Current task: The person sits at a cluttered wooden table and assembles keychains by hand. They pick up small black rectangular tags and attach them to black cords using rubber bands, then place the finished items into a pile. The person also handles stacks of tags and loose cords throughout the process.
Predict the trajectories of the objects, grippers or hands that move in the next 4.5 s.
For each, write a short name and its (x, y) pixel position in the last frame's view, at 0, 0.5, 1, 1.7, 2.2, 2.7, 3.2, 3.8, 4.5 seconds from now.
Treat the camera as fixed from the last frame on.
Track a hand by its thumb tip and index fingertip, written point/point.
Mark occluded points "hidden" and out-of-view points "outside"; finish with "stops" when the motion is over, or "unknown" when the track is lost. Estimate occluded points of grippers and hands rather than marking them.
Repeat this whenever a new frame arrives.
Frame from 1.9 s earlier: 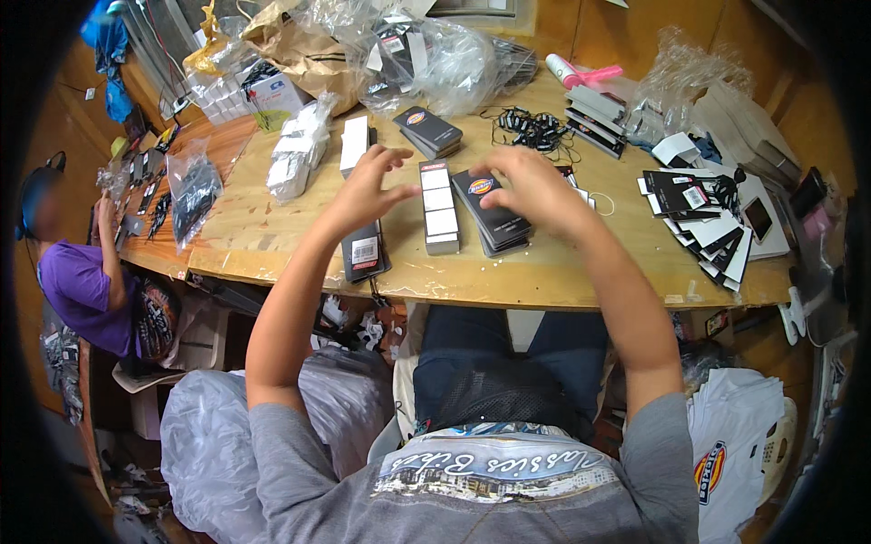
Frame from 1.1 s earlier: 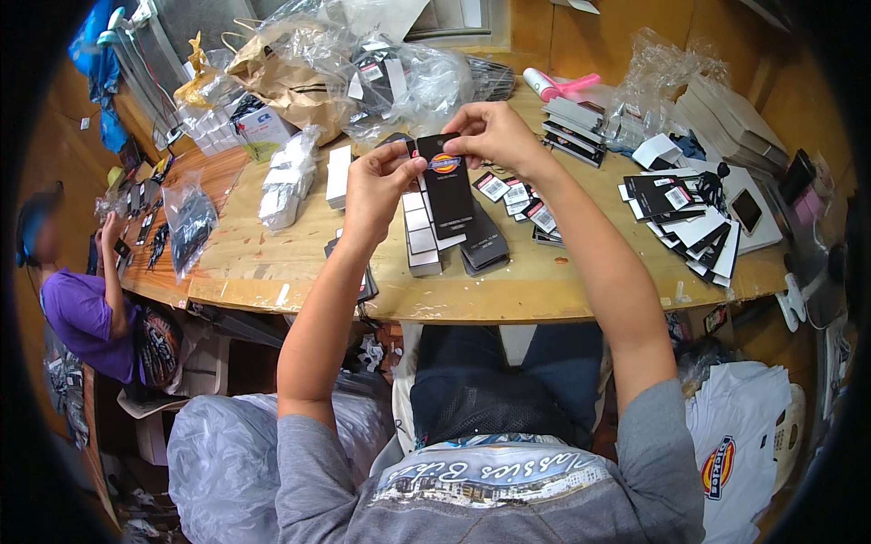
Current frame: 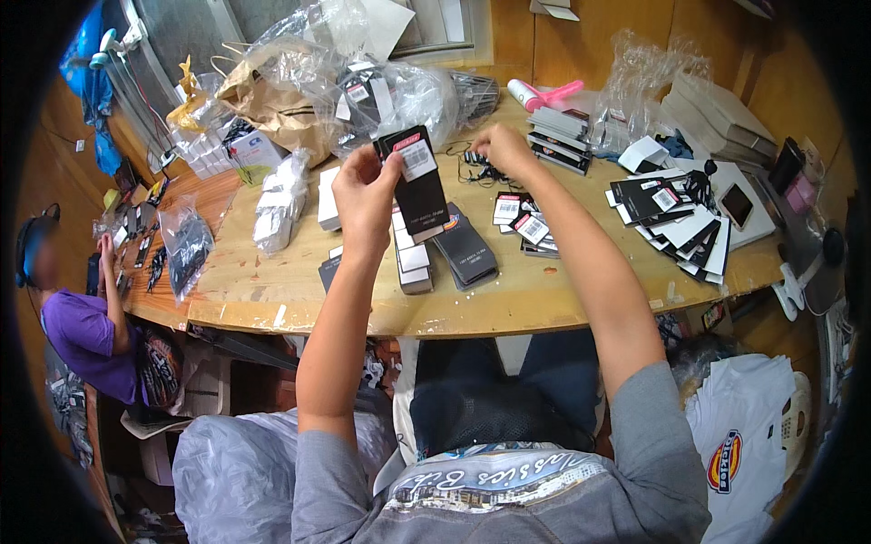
black Dickies hang tag: (418, 185) (409, 196) (467, 241) (487, 351) (489, 378) (513, 405) (514, 381) (499, 313) (518, 318)
long white label tag: (426, 235) hidden hidden (446, 367) (455, 406) (480, 431) (484, 405) hidden hidden
small barcode tag: (414, 156) (412, 170) (486, 212) (521, 337) (512, 357) (533, 389) (534, 362) (525, 310) (528, 311)
black cord with plastic seal: (472, 155) (470, 120) (545, 149) (520, 294) (538, 323) (568, 306) (570, 313) (573, 321) hidden
left hand: (398, 155)/(393, 152) (397, 165)/(398, 157) (469, 201)/(469, 187) (522, 322)/(526, 305) (511, 347)/(516, 338) (528, 376)/(538, 367) (529, 352)/(524, 344) (512, 311)/(490, 303) (518, 321)/(511, 307)
right hand: (478, 151)/(475, 150) (483, 115)/(479, 111) (551, 148)/(544, 145) (536, 309)/(524, 281) (550, 321)/(544, 309) (581, 297)/(574, 290) (623, 285)/(618, 275) (546, 313)/(555, 308) (547, 310)/(557, 304)

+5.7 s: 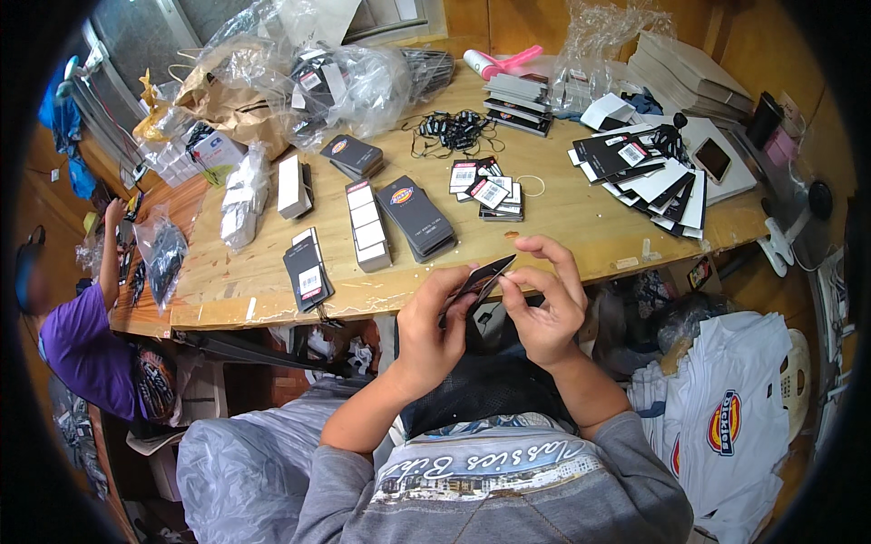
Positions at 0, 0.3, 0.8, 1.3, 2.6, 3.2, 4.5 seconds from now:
black Dickies hang tag: (480, 279) (483, 284) (488, 286) (484, 296) (468, 321) (456, 316) (462, 350)
black cord with plastic seal: hidden hidden (529, 300) hidden (496, 303) (492, 301) (488, 318)
left hand: (466, 297)/(469, 270) (464, 294)/(478, 267) (465, 293)/(469, 274) (471, 300)/(483, 287) (465, 314)/(465, 300) (472, 311)/(463, 292) (467, 327)/(465, 322)
right hand: (503, 279)/(515, 270) (502, 277)/(512, 268) (494, 297)/(507, 289) (498, 295)/(508, 288) (509, 297)/(499, 287) (504, 297)/(498, 287) (497, 309)/(490, 303)

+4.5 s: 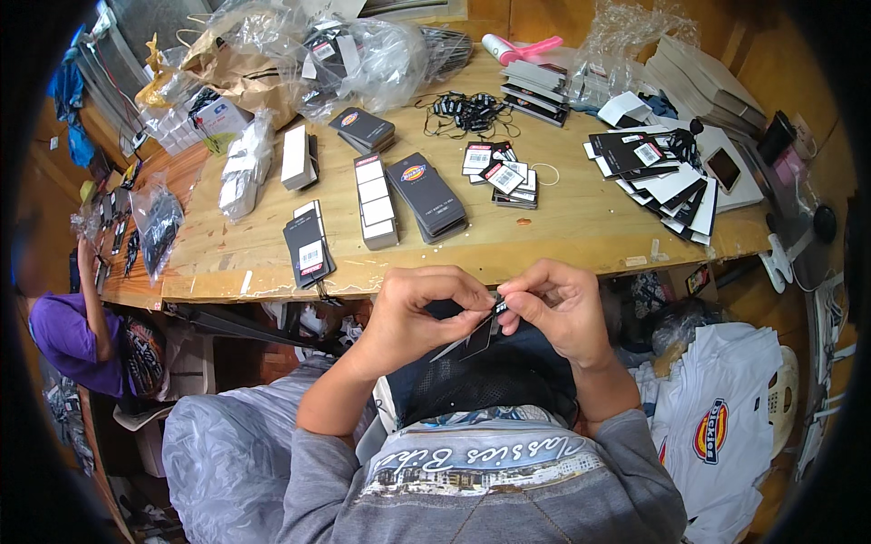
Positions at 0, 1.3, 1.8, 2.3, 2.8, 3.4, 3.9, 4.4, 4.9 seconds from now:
black Dickies hang tag: (472, 337) (459, 346) (309, 249) (313, 253) (313, 253) hidden hidden hidden hidden
small barcode tag: hidden (450, 333) (308, 241) (312, 249) (312, 249) hidden hidden hidden hidden
black cord with plastic seal: (499, 306) (472, 265) (338, 292) (334, 302) (334, 302) hidden hidden hidden hidden
black Dickies hang tag: (426, 192) (426, 192) (426, 192) (426, 192) (429, 191) (404, 157) (386, 158) (376, 150) (348, 179)
long white label tag: (374, 197) (374, 197) (374, 197) (374, 197) (373, 187) (392, 206) (383, 208) (372, 210) (377, 179)
small barcode tag: hidden (474, 158) (474, 158) (474, 158) (474, 158) (474, 158) (470, 135) (373, 115) (343, 140)
left hand: (479, 314)/(477, 309) (434, 329)/(433, 296) (304, 235)/(319, 231) (322, 221)/(336, 200) (368, 184)/(347, 142) (379, 121)/(374, 118) (371, 123)/(370, 118) (361, 114)/(358, 106) (331, 141)/(330, 132)
right hand: (513, 297)/(505, 291) (486, 259)/(486, 251) (359, 352)/(360, 344) (401, 241)/(401, 233) (431, 177)/(410, 146) (409, 108)/(417, 104) (464, 129)/(468, 117) (437, 80)/(438, 79) (438, 98)/(437, 98)

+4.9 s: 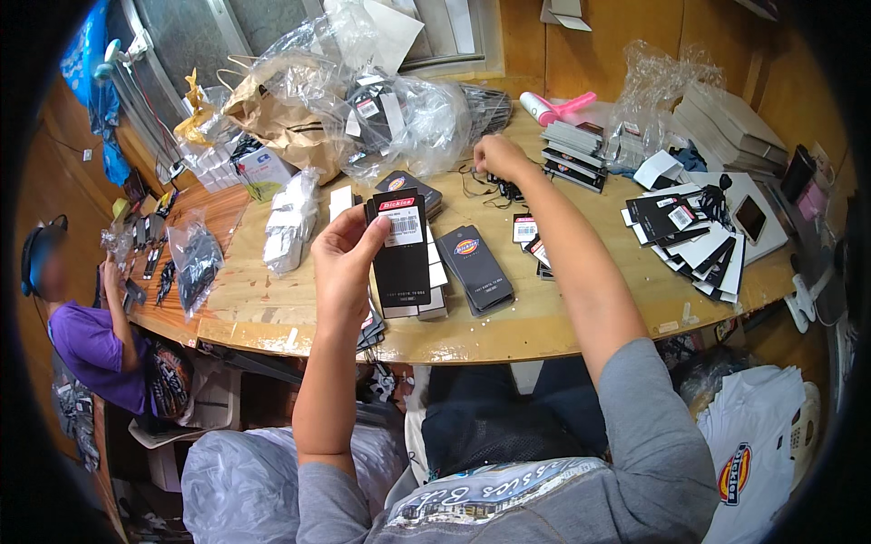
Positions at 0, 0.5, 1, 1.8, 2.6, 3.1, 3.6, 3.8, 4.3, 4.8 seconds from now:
black Dickies hang tag: (401, 254) (470, 219) (450, 248) (564, 348) (538, 339) (570, 337) (545, 340) (553, 341) (554, 345) (551, 357)
long white label tag: (434, 262) (456, 270) (421, 290) (568, 422) hidden hidden (508, 360) (510, 356) (516, 347) (542, 354)
small barcode tag: (400, 222) (479, 190) (468, 222) (557, 313) (555, 333) (570, 330) (543, 351) stops
black cord with plastic seal: (482, 177) (498, 155) (543, 177) (563, 227) (603, 345) (594, 349) (589, 364) (590, 365) (588, 364) (581, 377)
left hand: (386, 218)/(384, 207) (462, 183)/(466, 177) (456, 208)/(459, 203) (526, 294)/(530, 275) (532, 332)/(518, 316) (538, 347)/(550, 336) (523, 343)/(523, 318) (519, 348)/(534, 324) (505, 333)/(515, 308) (530, 353)/(535, 341)
right hand: (479, 162)/(478, 161) (505, 155)/(502, 152) (556, 177)/(552, 173) (571, 214)/(558, 208) (580, 332)/(587, 330) (565, 334)/(577, 337) (558, 344)/(570, 346) (558, 343)/(573, 346) (563, 343)/(576, 345) (551, 354)/(567, 358)

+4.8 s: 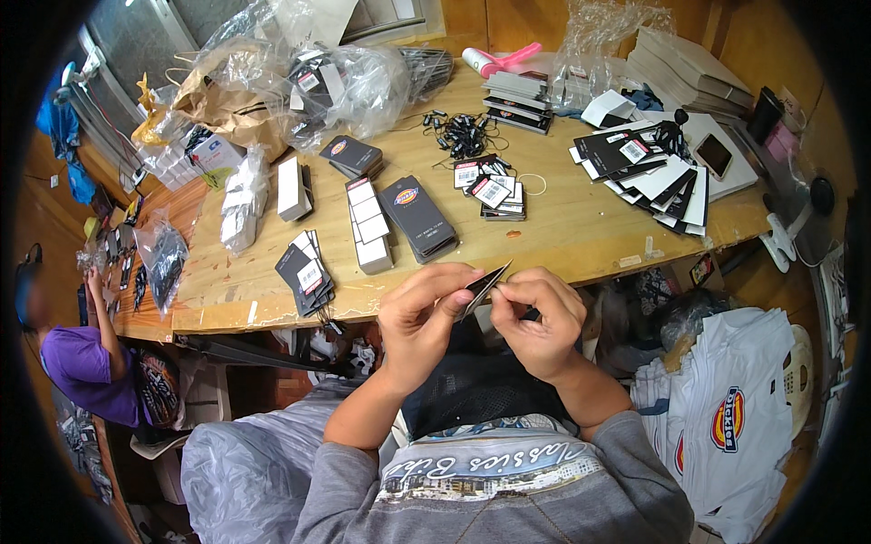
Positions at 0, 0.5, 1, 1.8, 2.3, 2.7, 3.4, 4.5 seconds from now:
black Dickies hang tag: (485, 288) (470, 306) (486, 308) (493, 324) (487, 332) (475, 342) (475, 341) (442, 401)
long white label tag: (476, 287) (466, 337) (481, 310) (484, 328) (474, 348) hidden hidden (417, 375)
small barcode tag: (486, 292) (474, 306) (500, 313) hidden hidden (478, 337) hidden hidden
black cord with plastic seal: (529, 313) (516, 317) (455, 292) (512, 290) (509, 295) (510, 303) (506, 311) (482, 311)
left hand: (470, 291)/(474, 277) (466, 298)/(465, 291) (407, 277)/(405, 280) (488, 299)/(495, 283) (495, 300)/(489, 276) (488, 310)/(494, 298) (483, 318)/(479, 314) (437, 360)/(447, 333)
right hand: (495, 291)/(511, 293) (485, 302)/(495, 300) (519, 305)/(513, 298) (520, 284)/(520, 284) (516, 282)/(517, 287) (515, 282)/(517, 296) (504, 293)/(511, 306) (468, 305)/(470, 306)

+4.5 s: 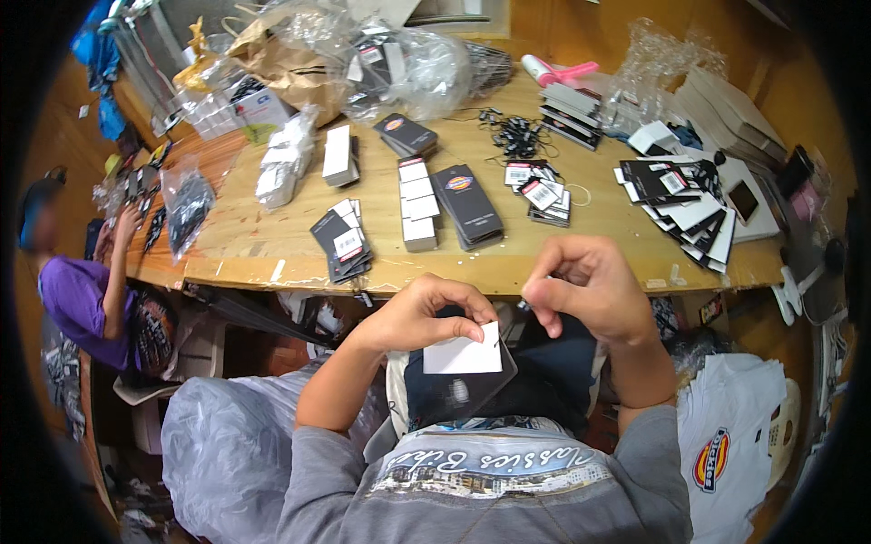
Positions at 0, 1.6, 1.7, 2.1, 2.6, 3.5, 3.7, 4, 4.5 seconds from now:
black Dickies hang tag: (474, 385) (360, 222) stops
long white label tag: (461, 354) hidden hidden hidden (331, 227) stops
black cord with plastic seal: (523, 303) (367, 290) (367, 290) (367, 290) hidden hidden hidden hidden hidden
black Dickies hang tag: (467, 201) (469, 166) (468, 166) (457, 166) (429, 152) (467, 151) (484, 157) (467, 157) (505, 153)
long white label tag: (418, 189) (411, 179) (412, 179) (417, 169) (458, 199) (460, 203) (457, 203) (458, 208) (461, 197)
small barcode tag: (517, 174) (517, 174) (517, 174) (517, 174) (515, 176) (508, 131) (500, 133) (485, 134) (534, 136)
black cord with plastic seal: hidden hidden hidden hidden hidden hidden hidden (548, 160) (538, 102)
left hand: (475, 344)/(487, 319) (404, 157)/(389, 145) (401, 147)/(389, 141) (409, 141)/(399, 125) (422, 114)/(418, 113) (469, 113)/(461, 116) (487, 117)/(479, 117) (471, 119)/(468, 118) (521, 117)/(521, 113)
right hand: (531, 289)/(530, 291) (474, 128)/(479, 119) (474, 122)/(479, 116) (461, 125)/(465, 117) (519, 180)/(530, 162) (519, 118)/(520, 114) (512, 105)/(516, 106) (557, 169)/(562, 164) (546, 107)/(539, 98)

